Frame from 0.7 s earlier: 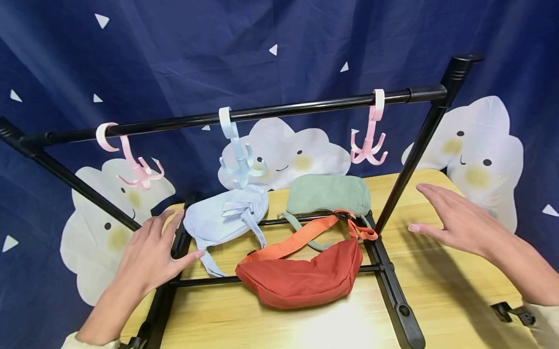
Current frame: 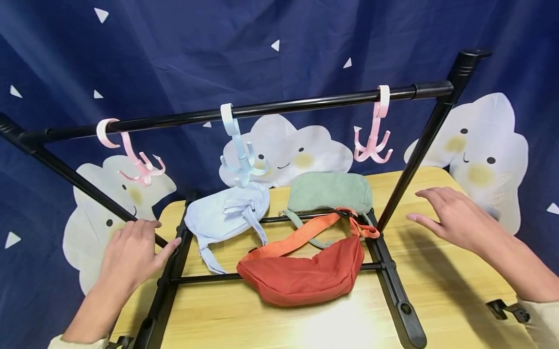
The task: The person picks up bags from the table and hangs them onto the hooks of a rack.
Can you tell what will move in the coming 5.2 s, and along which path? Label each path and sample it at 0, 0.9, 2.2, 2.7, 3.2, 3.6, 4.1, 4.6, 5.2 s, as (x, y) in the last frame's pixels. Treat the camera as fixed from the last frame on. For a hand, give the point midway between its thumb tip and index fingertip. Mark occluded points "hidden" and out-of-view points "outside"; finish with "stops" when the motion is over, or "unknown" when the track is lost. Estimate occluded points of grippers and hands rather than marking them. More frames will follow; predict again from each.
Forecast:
black metal clothes rack: (255, 111) (255, 111) (257, 110) (259, 108) (266, 107) (269, 106) stops
left hand: (163, 235) (128, 232) stops
right hand: (414, 206) (401, 206) (397, 213) stops

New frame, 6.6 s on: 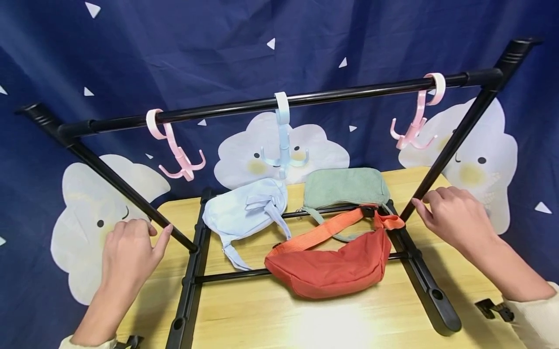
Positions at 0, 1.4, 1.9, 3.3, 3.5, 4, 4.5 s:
left hand: (156, 232) (230, 221) (254, 221) (296, 216) (300, 218) (304, 223) (308, 229)
right hand: (427, 205) (368, 213) (360, 217) (346, 222) (346, 222) (345, 224) (341, 223)

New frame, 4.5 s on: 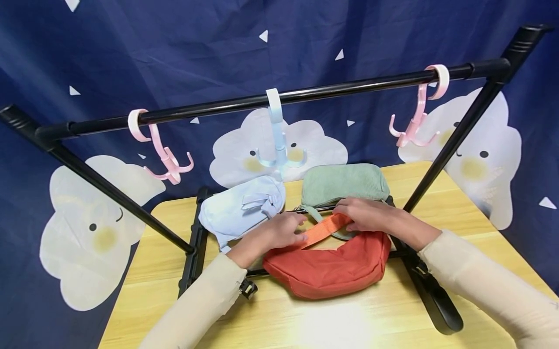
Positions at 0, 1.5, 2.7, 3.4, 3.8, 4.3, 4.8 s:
red waist bag with orange strap: (329, 269) (329, 269) (329, 271) (328, 279) (326, 282) (321, 282) (316, 282)
left hand: (306, 228) (305, 236) (302, 221) (300, 215) (299, 213) (294, 208) (289, 206)
right hand: (340, 222) (340, 226) (343, 211) (342, 206) (343, 204) (342, 203) (340, 200)

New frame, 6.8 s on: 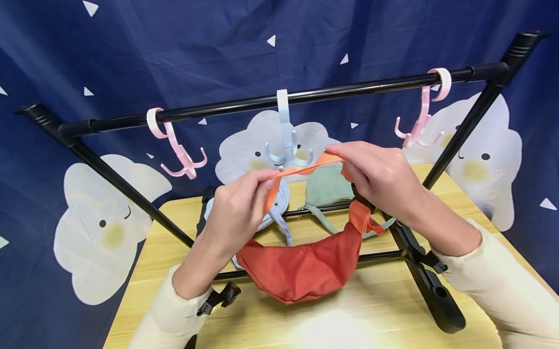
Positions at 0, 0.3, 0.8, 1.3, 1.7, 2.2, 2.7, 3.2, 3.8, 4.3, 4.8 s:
red waist bag with orange strap: (300, 269) (295, 263) (290, 242) (289, 236) (285, 235) (287, 233) (288, 234) (288, 234) (290, 237) stops
left hand: (274, 179) (272, 174) (266, 165) (264, 160) (261, 158) (262, 159) (263, 162) (265, 166) (267, 170) (268, 174) (268, 175)
right hand: (335, 153) (333, 148) (327, 140) (325, 134) (321, 134) (319, 137) (317, 144) (316, 151) (314, 158) (313, 163) (314, 166)

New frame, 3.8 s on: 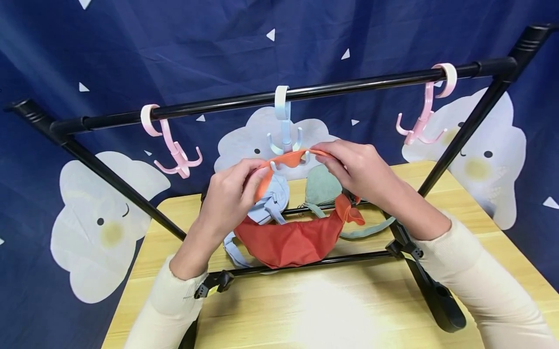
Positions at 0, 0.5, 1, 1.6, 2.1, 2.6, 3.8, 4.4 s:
left hand: (266, 169) (267, 173) (267, 173) (256, 176) (246, 183) (265, 196) (325, 226) (348, 239)
right hand: (314, 156) (313, 162) (314, 164) (325, 169) (344, 175) (362, 183) (373, 219) (374, 229)

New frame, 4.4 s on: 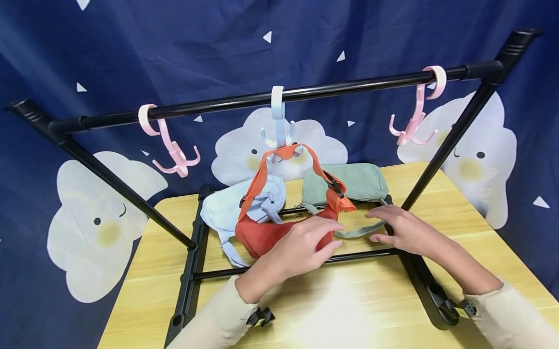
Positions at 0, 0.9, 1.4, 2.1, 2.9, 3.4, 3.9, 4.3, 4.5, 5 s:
green waist bag: (347, 182) (347, 182) (347, 182) (347, 182) (347, 181) (348, 182) (348, 185) (351, 185) (354, 186) (361, 187)
left hand: (342, 238) (362, 235) (360, 236) (351, 235) (349, 236) (352, 231) (355, 224) (356, 222) (358, 220) (359, 215)
right hand: (369, 228) (366, 236) (367, 236) (367, 235) (366, 240) (370, 229) (371, 222) (370, 219) (368, 216) (372, 210)

